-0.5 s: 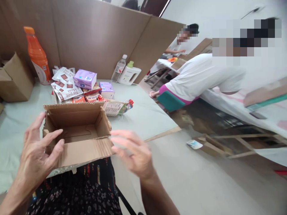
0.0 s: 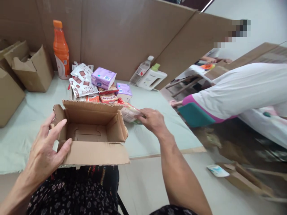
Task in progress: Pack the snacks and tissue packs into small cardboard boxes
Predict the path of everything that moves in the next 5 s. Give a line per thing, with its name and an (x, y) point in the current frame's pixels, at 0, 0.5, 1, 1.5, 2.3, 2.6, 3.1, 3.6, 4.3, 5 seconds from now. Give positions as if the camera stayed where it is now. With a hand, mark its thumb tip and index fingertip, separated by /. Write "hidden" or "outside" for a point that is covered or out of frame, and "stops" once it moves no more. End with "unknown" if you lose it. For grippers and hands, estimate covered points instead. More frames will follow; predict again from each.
small taped cardboard box: (92, 133) (75, 135) (79, 140) (79, 134) (94, 123) (85, 126) (89, 118) (98, 116) (164, 116) (170, 87)
clear snack bag with red and green trim: (131, 113) (164, 71) (86, 127) (89, 132) (92, 129) (92, 129) hidden hidden hidden hidden
left hand: (69, 138)/(69, 119) (70, 136)/(62, 117) (71, 136)/(59, 116) (71, 136)/(59, 114) (68, 141)/(75, 122) (67, 151)/(76, 130) (69, 126)/(72, 113) (70, 125)/(78, 117) (126, 123)/(127, 108) (116, 138)/(118, 130)
right hand: (138, 115)/(136, 115) (146, 114)/(135, 108) (102, 131)/(102, 133) (100, 131)/(93, 127) (109, 120)/(105, 113) (107, 117)/(112, 99) (127, 131)/(115, 116) (107, 138)/(105, 122) (168, 127)/(175, 116) (169, 93)/(176, 89)

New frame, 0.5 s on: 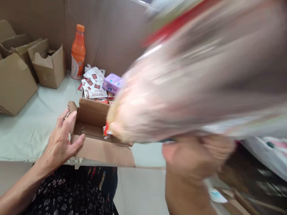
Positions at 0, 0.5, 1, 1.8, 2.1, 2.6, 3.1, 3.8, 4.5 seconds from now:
small taped cardboard box: (96, 131) (100, 136) (105, 130) (116, 122) (109, 124) (112, 117) (115, 117) (173, 127) (180, 100)
clear snack bag with red and green trim: (197, 84) (95, 126) (100, 131) (104, 129) (104, 129) hidden hidden hidden hidden
left hand: (81, 133)/(77, 113) (81, 132)/(75, 111) (82, 133)/(78, 110) (80, 137)/(89, 120) (78, 146)/(90, 128) (81, 122)/(87, 111) (81, 122)/(90, 115) (133, 129)/(136, 114) (119, 142)/(123, 135)
right hand: (167, 122)/(157, 114) (110, 133)/(110, 135) (110, 132)/(104, 127) (120, 123)/(117, 115) (118, 120)/(127, 103) (139, 136)/(127, 120) (114, 140)/(115, 124) (174, 139)/(182, 130) (178, 106)/(185, 103)

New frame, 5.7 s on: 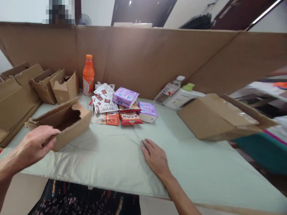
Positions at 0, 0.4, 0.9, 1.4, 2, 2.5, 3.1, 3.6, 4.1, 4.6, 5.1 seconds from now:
small cardboard box with notched flaps: (63, 124) (105, 145) (105, 140) (110, 144) (110, 144) (113, 147) (119, 143) (115, 144) (110, 144) (107, 142) (106, 138)
purple tissue pack: (125, 97) (125, 97) (125, 97) (135, 92) (109, 116) (120, 131) (122, 116) (99, 133) (103, 133) stops
left hand: (54, 136)/(58, 134) (88, 155)/(98, 162) (91, 147)/(103, 147) (87, 142)/(93, 129) (100, 136)/(82, 94) (86, 150)/(96, 146) (88, 152)/(94, 154) (88, 151)/(93, 155) (87, 146)/(93, 148) (91, 141)/(96, 143) (91, 140)/(96, 142)
right hand: (143, 148)/(141, 142) (143, 147)/(141, 141) (132, 110)/(142, 92) (146, 91)/(139, 93) (139, 147)/(124, 96) (130, 145)/(129, 114) (125, 131)/(125, 108) (104, 140)/(102, 129) (150, 117)/(148, 110) (141, 106)/(149, 103) (146, 108)/(153, 104)

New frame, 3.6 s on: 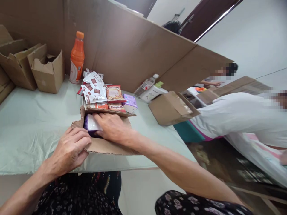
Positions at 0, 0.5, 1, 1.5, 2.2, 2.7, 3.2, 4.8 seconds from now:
small cardboard box with notched flaps: (105, 133) (101, 133) (99, 132) (98, 128) (97, 128) (100, 124) (103, 124) (102, 128)
purple tissue pack: (130, 103) (130, 103) (129, 99) (130, 99) (146, 133) (147, 133) hidden (207, 128)
left hand: (85, 142)/(91, 145) (83, 137)/(90, 139) (88, 132)/(94, 133) (88, 131)/(94, 132) (87, 133)/(94, 132) (87, 132)/(91, 132) (89, 133)/(94, 135) (120, 129)/(113, 130)
right hand: (97, 130)/(95, 119) (139, 107)/(137, 100) (125, 97)/(130, 96) (129, 100)/(134, 96) (147, 137)/(148, 126) (146, 143)/(153, 132) unknown

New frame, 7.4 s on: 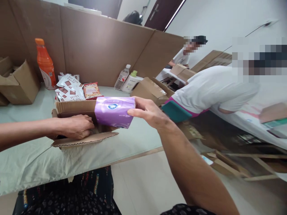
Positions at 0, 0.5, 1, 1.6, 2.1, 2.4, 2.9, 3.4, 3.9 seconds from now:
small cardboard box with notched flaps: (84, 124) (84, 127) (77, 127) (85, 122) (81, 119) (81, 124) (82, 124) (134, 127) (168, 114)
purple tissue pack: (70, 130) (71, 129) (71, 128) (75, 126) (75, 126) hidden hidden hidden hidden
purple tissue pack: (115, 112) (100, 119) (91, 124) (94, 122) (94, 122) hidden hidden hidden hidden
left hand: (90, 132)/(94, 136) (79, 133)/(76, 138) (67, 136)/(74, 136) (65, 145)/(66, 129) (64, 131)/(58, 113) (65, 133)/(69, 126) (60, 132)/(67, 123) (88, 134)/(91, 121) (85, 142)/(89, 135)
right hand: (124, 111)/(121, 107) (96, 122)/(102, 116) (101, 123)/(97, 122) (102, 116)/(94, 110) (103, 113)/(98, 103) (98, 136)/(93, 122) (96, 136)/(90, 123) (144, 140)/(144, 130) (178, 118)/(183, 115)

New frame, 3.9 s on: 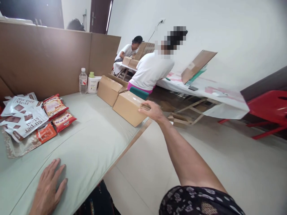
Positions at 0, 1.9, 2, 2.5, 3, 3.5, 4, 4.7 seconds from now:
small cardboard box with notched flaps: (131, 108) (114, 128) stops
small cardboard box with torn flap: hidden outside (16, 202) (9, 209) (13, 198) (14, 199) (11, 204) (11, 206)
red snack packet: (54, 106) (54, 106) (54, 106) (54, 106) (62, 117) (86, 156) (82, 125) (8, 206)
left hand: (63, 178)/(65, 166) outside outside outside outside outside outside outside
right hand: (139, 110)/(141, 105) (61, 163)/(58, 157) (62, 162)/(56, 159) (66, 128)/(68, 126) (65, 116)/(69, 113) (87, 151)/(87, 146) (83, 132)/(87, 121) (28, 187)/(30, 188)

